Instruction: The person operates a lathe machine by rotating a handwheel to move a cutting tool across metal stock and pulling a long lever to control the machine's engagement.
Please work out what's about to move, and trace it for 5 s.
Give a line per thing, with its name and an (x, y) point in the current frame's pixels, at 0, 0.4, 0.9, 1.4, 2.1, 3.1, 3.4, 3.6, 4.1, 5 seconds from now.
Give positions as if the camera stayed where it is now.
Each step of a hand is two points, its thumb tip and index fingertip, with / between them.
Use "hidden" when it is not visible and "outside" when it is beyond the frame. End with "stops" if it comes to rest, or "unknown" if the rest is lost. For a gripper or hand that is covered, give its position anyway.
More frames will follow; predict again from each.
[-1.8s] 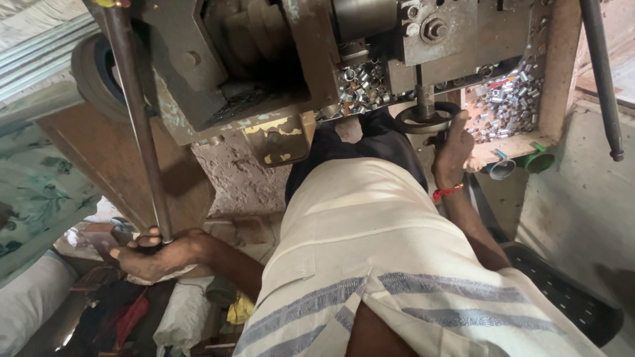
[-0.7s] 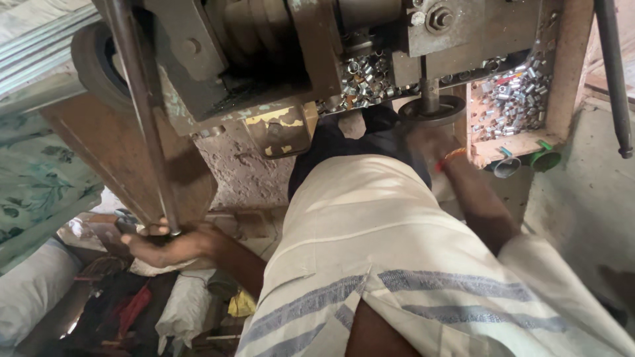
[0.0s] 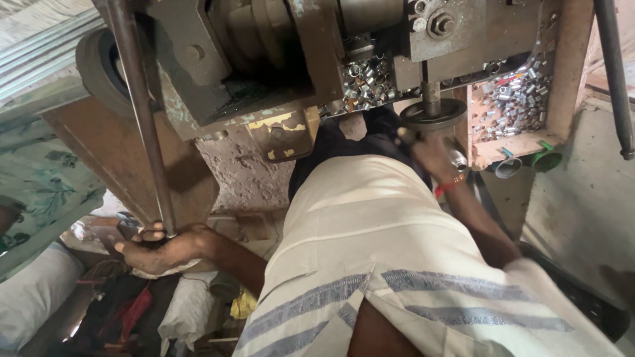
left hand: (118, 249)/(142, 236) (119, 249)/(137, 231) (120, 248)/(141, 233) (124, 246)/(129, 229) (115, 252)/(128, 235) (125, 248)/(135, 233) (126, 248)/(134, 233) (131, 246)/(146, 236) (123, 248)/(133, 234) (143, 244)/(133, 242)
right hand: (412, 136)/(413, 131) (472, 112)/(440, 132) (423, 124)/(422, 126) (415, 136)/(410, 131) (426, 129)/(424, 122) (415, 126)/(416, 129) (447, 128)/(442, 129) (414, 134)/(407, 129) (437, 131)/(428, 139) (479, 112)/(456, 139)

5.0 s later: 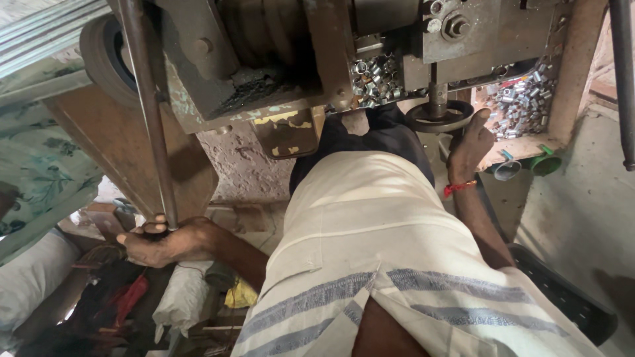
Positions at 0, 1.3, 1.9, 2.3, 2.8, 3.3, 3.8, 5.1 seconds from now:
left hand: (143, 233)/(133, 231) (130, 237)/(132, 226) (122, 241)/(136, 225) (133, 238)/(124, 222) (130, 236)/(119, 218) (134, 233)/(121, 226) (123, 241)/(121, 220) (132, 235)/(142, 219)
right hand: (486, 111)/(461, 138) (449, 124)/(440, 124) (472, 119)/(457, 129) (452, 119)/(442, 133) (428, 134)/(422, 136) (423, 142)/(419, 142) (446, 124)/(434, 132) (426, 123)/(423, 119)

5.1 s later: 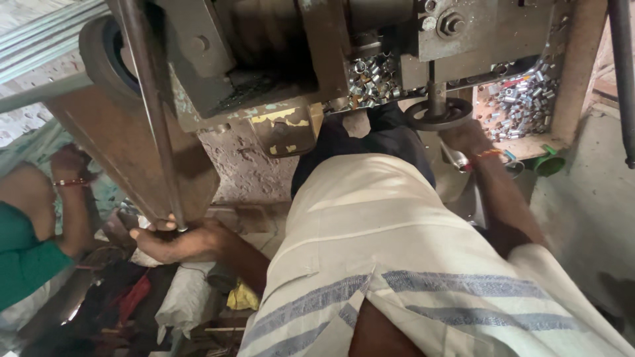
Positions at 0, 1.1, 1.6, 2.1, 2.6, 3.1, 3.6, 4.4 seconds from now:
left hand: (136, 235)/(145, 219) (151, 230)/(131, 230) (131, 237)/(142, 225) (145, 239)/(149, 228) (130, 239)/(137, 226) (133, 230)/(136, 225) (127, 239)/(145, 223) (143, 228)/(136, 230)
right hand: (428, 122)/(426, 117) (488, 113)/(455, 127) (415, 122)/(419, 112) (431, 118)/(430, 114) (441, 122)/(438, 119) (486, 114)/(454, 117) (423, 120)/(425, 124) (421, 133)/(413, 123)

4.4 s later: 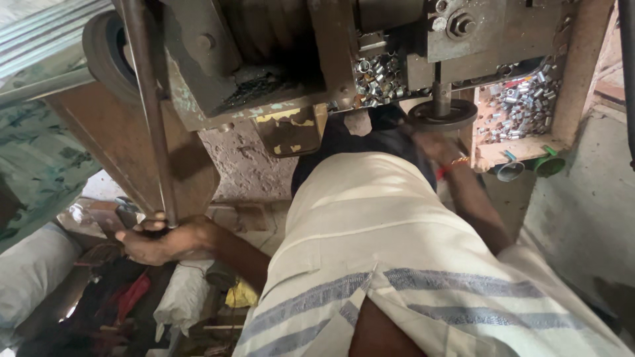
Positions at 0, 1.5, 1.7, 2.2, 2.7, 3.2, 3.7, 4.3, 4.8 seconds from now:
left hand: (139, 228)/(131, 230) (143, 227)/(131, 230) (135, 235)/(130, 230) (126, 231)/(135, 225) (129, 237)/(142, 230) (133, 237)/(121, 229) (142, 222)/(117, 232) (132, 229)/(137, 226) (126, 237)/(140, 227)
right hand: (418, 136)/(410, 126) (432, 121)/(433, 122) (440, 141)/(436, 148) (413, 138)/(415, 140) (430, 133)/(423, 138) (499, 116)/(466, 132) (447, 128)/(444, 129) (414, 133)/(419, 137) (436, 128)/(429, 128)

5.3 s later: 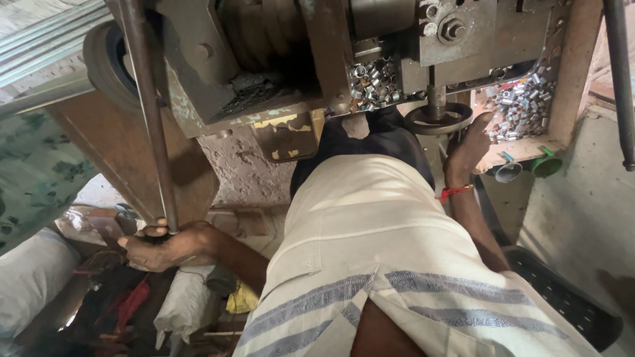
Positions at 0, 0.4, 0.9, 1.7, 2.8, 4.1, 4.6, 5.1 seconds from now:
left hand: (128, 237)/(131, 233) (126, 243)/(150, 229) (139, 235)/(149, 229) (131, 238)/(135, 231) (125, 244)/(144, 230) (149, 226)/(118, 241) (151, 227)/(131, 234) (128, 244)/(153, 237)
right hand: (491, 115)/(459, 139) (415, 125)/(423, 119) (423, 132)/(420, 124) (420, 137)/(415, 138) (446, 136)/(439, 139) (479, 117)/(450, 115) (432, 127)/(427, 138) (413, 145)/(412, 146)

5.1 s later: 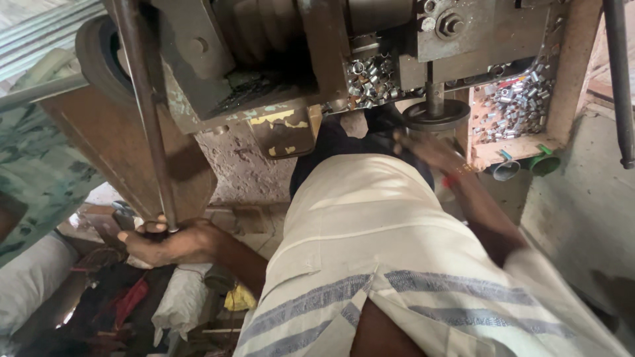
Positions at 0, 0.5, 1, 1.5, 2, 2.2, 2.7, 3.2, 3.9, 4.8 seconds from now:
left hand: (126, 238)/(151, 231) (138, 223)/(126, 229) (120, 242)/(147, 230) (136, 227)/(126, 231) (138, 221)/(127, 229) (126, 243)/(145, 227) (136, 225)/(129, 232) (128, 236)/(139, 230) (142, 226)/(129, 232) (129, 232)/(141, 228)
right hand: (415, 142)/(414, 143) (432, 138)/(423, 139) (454, 121)/(441, 124) (492, 114)/(459, 137) (453, 137)/(450, 138) (417, 136)/(409, 138) (441, 134)/(432, 138) (474, 116)/(447, 124) (417, 124)/(416, 120) (439, 134)/(431, 143)

